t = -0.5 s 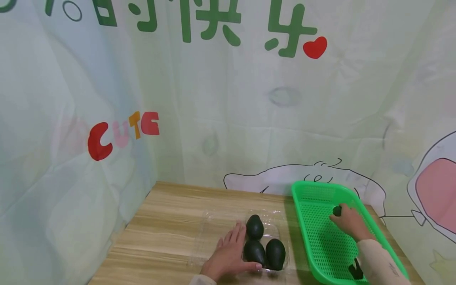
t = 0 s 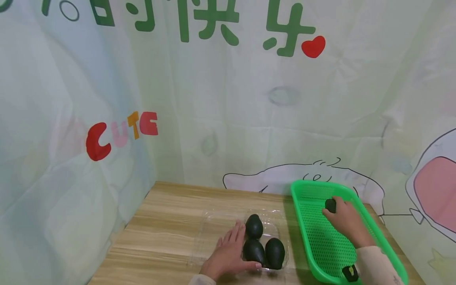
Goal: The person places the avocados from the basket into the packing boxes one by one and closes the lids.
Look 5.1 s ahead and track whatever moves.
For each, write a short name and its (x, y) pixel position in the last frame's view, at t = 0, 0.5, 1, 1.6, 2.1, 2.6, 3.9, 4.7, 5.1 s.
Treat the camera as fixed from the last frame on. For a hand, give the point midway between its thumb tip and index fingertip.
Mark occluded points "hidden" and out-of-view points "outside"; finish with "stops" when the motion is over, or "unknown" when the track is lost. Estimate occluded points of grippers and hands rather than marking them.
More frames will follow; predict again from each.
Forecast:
dark green avocado: (331, 206) (315, 205) (295, 208) (273, 215) (268, 220) (267, 224) (268, 230) (272, 230) (272, 230)
right hand: (319, 201) (303, 201) (282, 203) (263, 209) (258, 214) (256, 218) (256, 224) (263, 204) (262, 199)

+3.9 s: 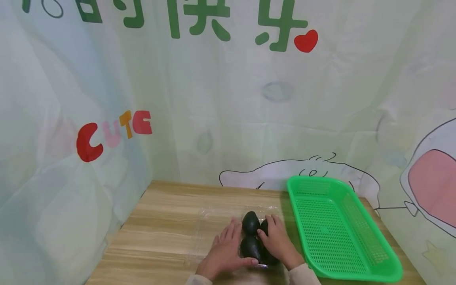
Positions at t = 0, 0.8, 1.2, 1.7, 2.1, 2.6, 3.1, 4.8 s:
clear plastic clamshell box: (237, 237) (237, 237) (237, 237) (239, 235) (249, 234) (258, 232) (258, 233) (254, 234)
left hand: (241, 238) (221, 244) (212, 264) (195, 248) (219, 236) (245, 233) (250, 246) (246, 250)
right hand: (253, 221) (260, 201) (259, 197) (258, 205) (261, 201) (268, 190) (267, 211) (268, 219)

